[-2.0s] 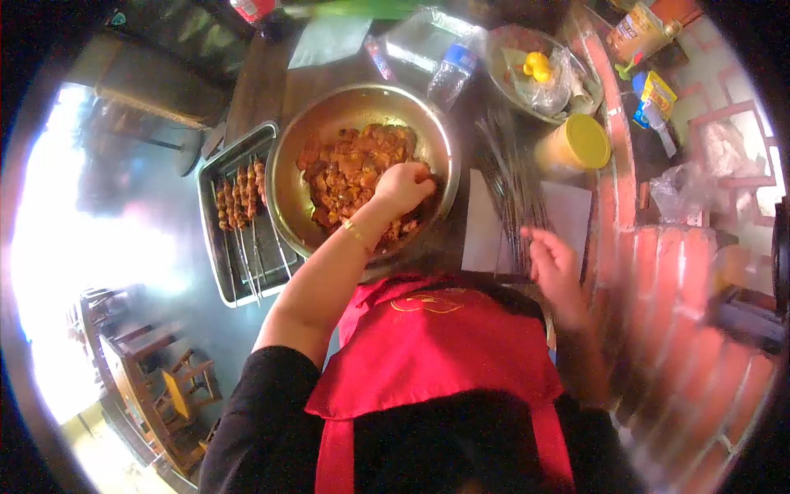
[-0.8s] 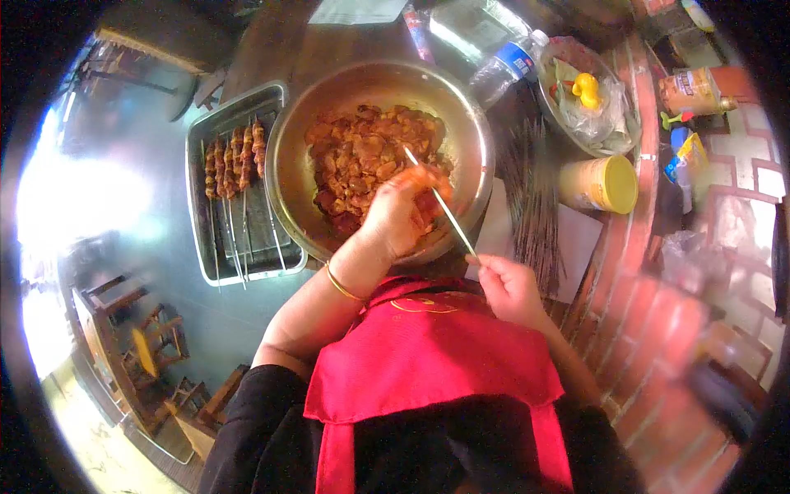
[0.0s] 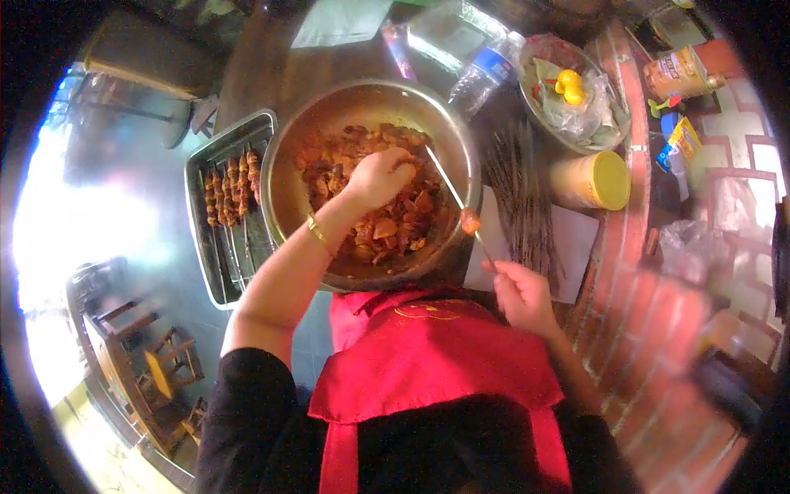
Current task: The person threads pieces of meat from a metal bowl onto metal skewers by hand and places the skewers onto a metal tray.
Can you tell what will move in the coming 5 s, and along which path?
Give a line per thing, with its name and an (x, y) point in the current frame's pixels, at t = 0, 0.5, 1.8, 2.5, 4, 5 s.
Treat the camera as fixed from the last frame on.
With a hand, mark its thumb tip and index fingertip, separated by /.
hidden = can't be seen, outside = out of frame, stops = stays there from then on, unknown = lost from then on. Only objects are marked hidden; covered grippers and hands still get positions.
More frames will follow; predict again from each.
metal skewer: (469, 222) (417, 240) (466, 210) (412, 248) (467, 211) (406, 258)
marinated meat piece: (470, 224) (427, 242) (469, 214) (422, 249) (474, 216) (419, 257)
marinated meat piece: hidden (358, 173) (460, 194) (408, 235) (466, 200) (409, 244)
marinated meat piece: hidden hidden hidden (363, 191) (453, 176) (390, 225)
left hand: (401, 164)/(408, 162) (341, 166)/(356, 165) (408, 172)/(410, 168) (346, 174)/(359, 174) (426, 223)/(427, 213) (336, 173)/(351, 173)
right hand: (498, 278)/(487, 265) (467, 291)/(455, 280) (494, 268)/(483, 254) (460, 293)/(448, 284) (497, 269)/(483, 256) (457, 302)/(444, 289)

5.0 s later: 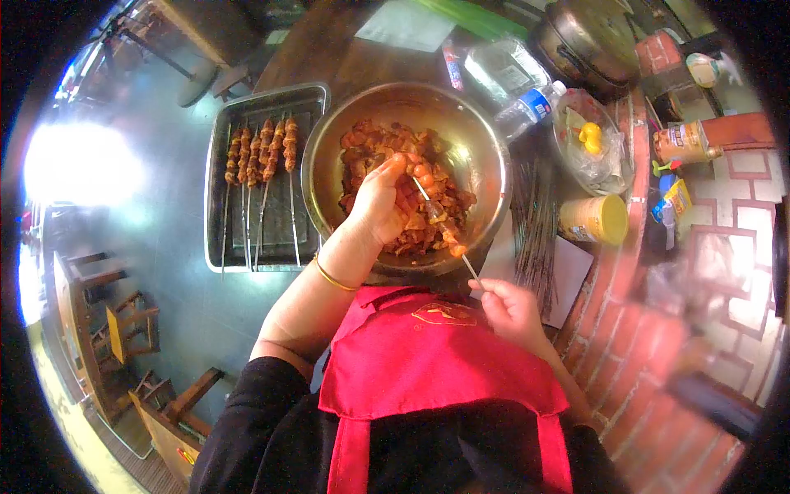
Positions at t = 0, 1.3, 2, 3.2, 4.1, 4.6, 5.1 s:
metal skewer: (454, 245) (257, 190) (228, 187) hidden hidden hidden hidden
metal skewer: hidden hidden hidden hidden (592, 255) (548, 218) (466, 226)
marinated meat piece: (458, 249) (257, 171) hidden hidden hidden hidden hidden
marinated meat piece: (451, 236) (247, 160) hidden hidden hidden hidden hidden
marinated meat piece: (437, 215) (237, 147) hidden hidden hidden hidden hidden
marinated meat piece: (410, 169) (225, 133) hidden hidden hidden hidden hidden
left hand: (397, 156)/(412, 160) (371, 191)/(403, 183) (404, 199)/(422, 206) (418, 141)/(419, 136) (438, 155)/(439, 145) (443, 159)/(444, 155) (423, 141)/(441, 143)
right hand: (487, 295)/(475, 283) (283, 214)/(276, 213) (360, 209)/(358, 199) (576, 248)/(566, 247) (597, 251)/(587, 250) (553, 294)/(559, 259) (499, 301)/(490, 281)

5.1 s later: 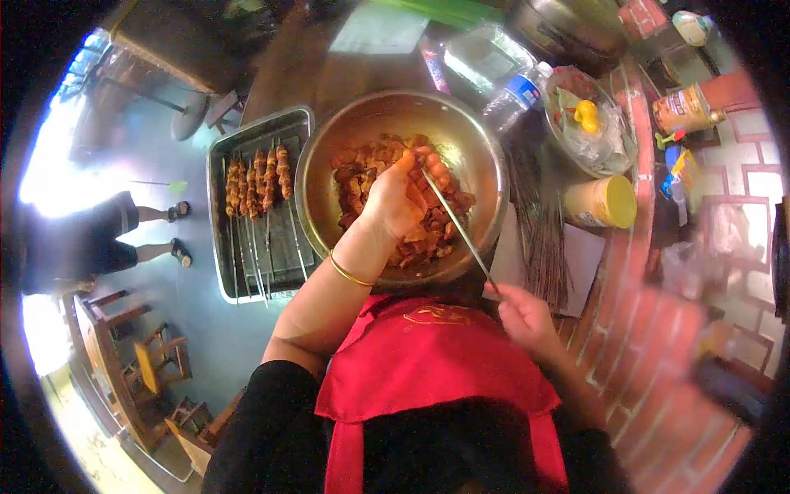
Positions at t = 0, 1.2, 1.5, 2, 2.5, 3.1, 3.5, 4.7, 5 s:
metal skewer: (463, 235) (497, 219) (500, 222) (456, 229) (456, 236) (454, 240) (472, 211) (443, 222) (445, 226)
marinated meat piece: (418, 163) (496, 217) (499, 219) (458, 232) (459, 241) (456, 240) (470, 210) (450, 233) (449, 232)
marinated meat piece: hidden hidden hidden (402, 159) (412, 184) (424, 202) (458, 189) (434, 210) (434, 212)
marinated meat piece: hidden hidden hidden hidden hidden hidden hidden (385, 151) (395, 165)
left hand: (407, 154)/(426, 152) (424, 165)/(427, 156) (418, 179)/(417, 171) (386, 152)/(405, 150) (398, 161)/(413, 161) (413, 183)/(422, 185) (373, 167)/(368, 167) (371, 137)/(392, 139) (382, 143)/(402, 148)
right hand: (504, 307)/(493, 287) (520, 281)/(508, 262) (520, 284)/(508, 265) (497, 297)/(484, 279) (498, 301)/(486, 282) (490, 297)/(477, 281) (500, 269)/(486, 251) (488, 295)/(477, 272) (487, 294)/(475, 272)

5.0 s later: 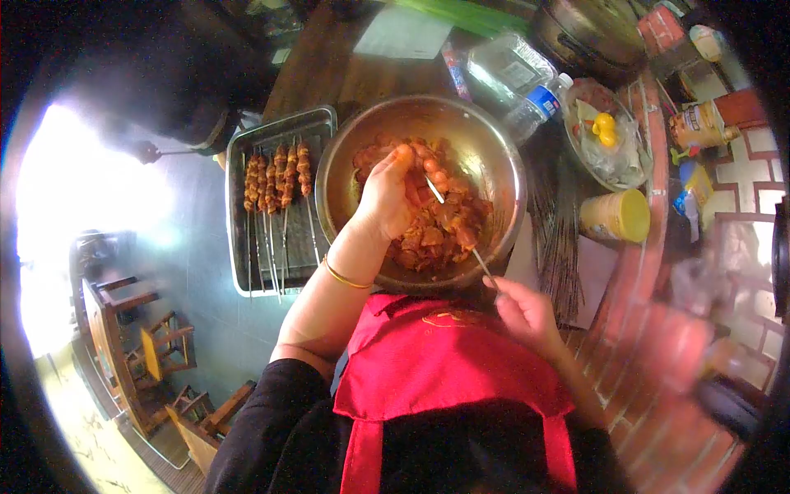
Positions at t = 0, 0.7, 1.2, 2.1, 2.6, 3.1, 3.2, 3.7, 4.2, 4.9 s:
metal skewer: (463, 232) (489, 209) (519, 225) (457, 238) (452, 237) (462, 222) (454, 219) (293, 210) (283, 210) (283, 210)
marinated meat piece: (467, 238) (485, 206) (517, 221) (463, 249) (458, 247) (465, 227) (455, 229) (267, 196) hidden hidden
marinated meat piece: (453, 217) (475, 189) (512, 204) (449, 234) (445, 230) hidden hidden hidden hidden hidden
marinated meat piece: (417, 169) (466, 169) (507, 183) (437, 213) (433, 212) hidden hidden hidden hidden hidden
marinated meat piece: hidden hidden hidden (400, 166) (404, 170) (431, 182) (421, 182) (252, 161) hidden hidden
left hand: (405, 147)/(425, 153) (407, 223)/(408, 205) (431, 242)/(437, 230) (384, 160)/(402, 157) (394, 163)/(413, 161) (430, 174)/(438, 177) (426, 181)/(435, 176) (386, 195)/(400, 190) (386, 203)/(405, 204) (385, 201)/(407, 200)
right hand: (501, 301)/(490, 279) (513, 266)/(501, 247) (535, 280)/(525, 260) (499, 305)/(487, 286) (492, 304)/(480, 284) (489, 282)/(477, 265) (483, 281)/(470, 264) (280, 226)/(281, 220) (324, 228)/(320, 215) (544, 251)/(549, 253)

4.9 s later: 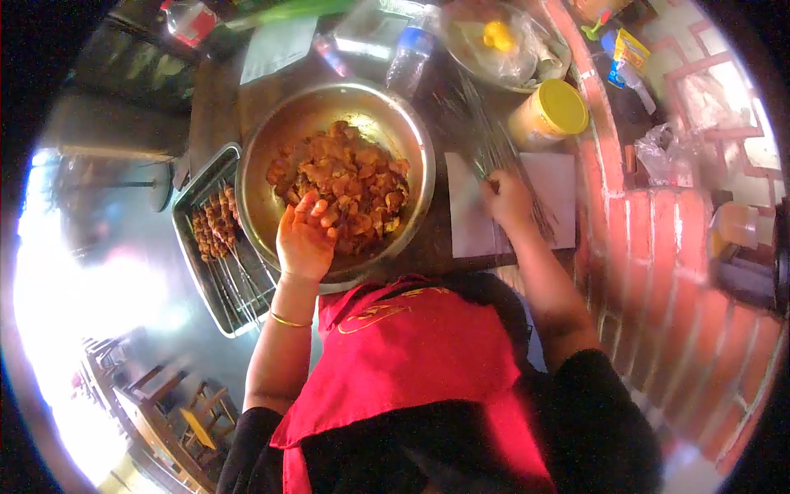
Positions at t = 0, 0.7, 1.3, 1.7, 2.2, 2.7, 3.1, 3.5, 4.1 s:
metal skewer: (484, 173) (486, 127) (459, 107) (411, 145) (342, 209) (344, 212) (343, 217) (342, 216) (348, 168)
marinated meat piece: hidden hidden hidden hidden (271, 175) (254, 178) (260, 182) (255, 185) (342, 164)
left hand: (290, 205)/(310, 194) (266, 195)/(282, 183) (344, 175)/(334, 181) (337, 168)/(337, 165) (261, 178)/(273, 170) (242, 178)/(256, 168) (248, 180)/(259, 173) (238, 179)/(250, 175) (293, 168)/(294, 173)
right hand: (483, 184)/(490, 184) (487, 172)/(486, 167) (482, 168)/(475, 156) (448, 180)/(430, 169) (419, 256)/(407, 250) (414, 256)/(401, 252) (406, 259)/(395, 247) (404, 262)/(395, 248) (402, 223)/(384, 212)

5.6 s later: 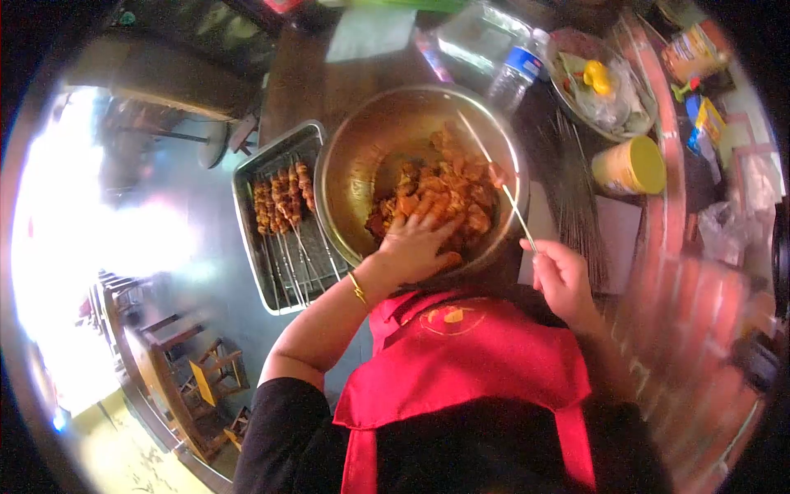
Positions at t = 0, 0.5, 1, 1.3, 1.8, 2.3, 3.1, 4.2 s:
metal skewer: (501, 183) (528, 175) (513, 180) (465, 206) (456, 227) (463, 212) (504, 196) (454, 224)
marinated meat piece: (496, 175) (524, 166) (507, 169) (461, 200) (452, 223) (472, 221) (509, 204) (469, 230)
marinated meat piece: hidden hidden hidden (399, 170) (395, 180) (456, 206) (500, 186) (451, 216)
left hand: (457, 254)/(462, 214) (436, 184)/(434, 175) (426, 194)/(428, 184) (389, 164)/(404, 163) (375, 167)/(388, 163) (442, 194)/(460, 200) (428, 158)/(429, 147) (369, 154)/(380, 146)
right hand: (539, 257)/(526, 243) (556, 250)/(544, 237) (544, 248)/(532, 236) (521, 270)/(507, 260) (512, 286)/(501, 277) (509, 275)/(496, 267) (534, 258)/(521, 249) (506, 283)/(492, 275)

